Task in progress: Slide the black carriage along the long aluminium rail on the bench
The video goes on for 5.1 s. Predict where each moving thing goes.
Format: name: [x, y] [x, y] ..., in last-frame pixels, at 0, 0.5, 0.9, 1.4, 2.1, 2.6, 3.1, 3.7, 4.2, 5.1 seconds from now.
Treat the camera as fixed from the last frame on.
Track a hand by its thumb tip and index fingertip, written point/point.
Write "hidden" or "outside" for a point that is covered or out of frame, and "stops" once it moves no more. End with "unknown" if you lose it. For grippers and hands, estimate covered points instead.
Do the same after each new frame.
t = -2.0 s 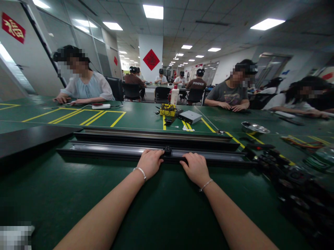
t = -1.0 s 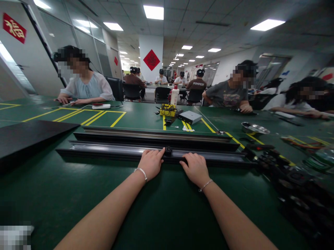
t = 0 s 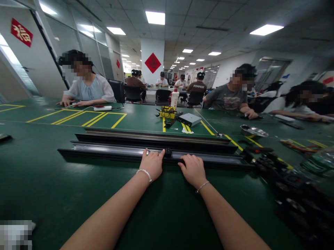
small black carriage: [168, 152] [168, 152] [169, 153] [169, 152] [170, 152] [171, 152] [172, 152] [173, 153] stops
left hand: [163, 161]/[166, 151] [167, 162]/[165, 152] [168, 162]/[166, 152] [168, 162]/[166, 152] [168, 161]/[167, 151] [168, 161]/[168, 151] [168, 161]/[168, 152] [168, 161]/[169, 151] [167, 161]/[169, 156] [167, 161]/[171, 156]

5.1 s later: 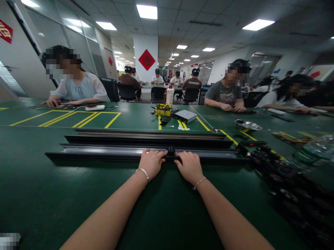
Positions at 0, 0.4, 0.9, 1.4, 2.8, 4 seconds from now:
left hand: [164, 159]/[167, 154] [163, 159]/[168, 153] [163, 159]/[168, 153] [163, 159]/[169, 153] [171, 160]/[170, 150] [172, 160]/[168, 156]

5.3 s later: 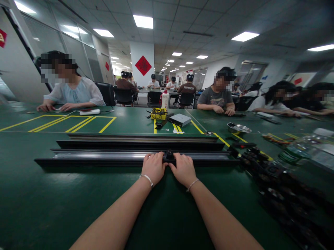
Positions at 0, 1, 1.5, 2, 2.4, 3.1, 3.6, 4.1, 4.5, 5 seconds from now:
right hand: [171, 164]/[173, 157] [178, 168]/[175, 156] stops

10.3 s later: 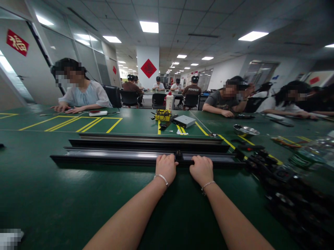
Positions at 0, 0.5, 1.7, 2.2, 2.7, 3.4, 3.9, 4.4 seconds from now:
small black carriage: [179, 156] [182, 156] [185, 157] [186, 157] [186, 157] [187, 157] [188, 157] [190, 157]
left hand: [176, 163]/[174, 161] [177, 163]/[176, 160] [179, 163]/[179, 155] [179, 163]/[180, 155] [178, 162]/[181, 155] [178, 162]/[182, 154] [180, 165]/[183, 154] [187, 165]/[185, 155]

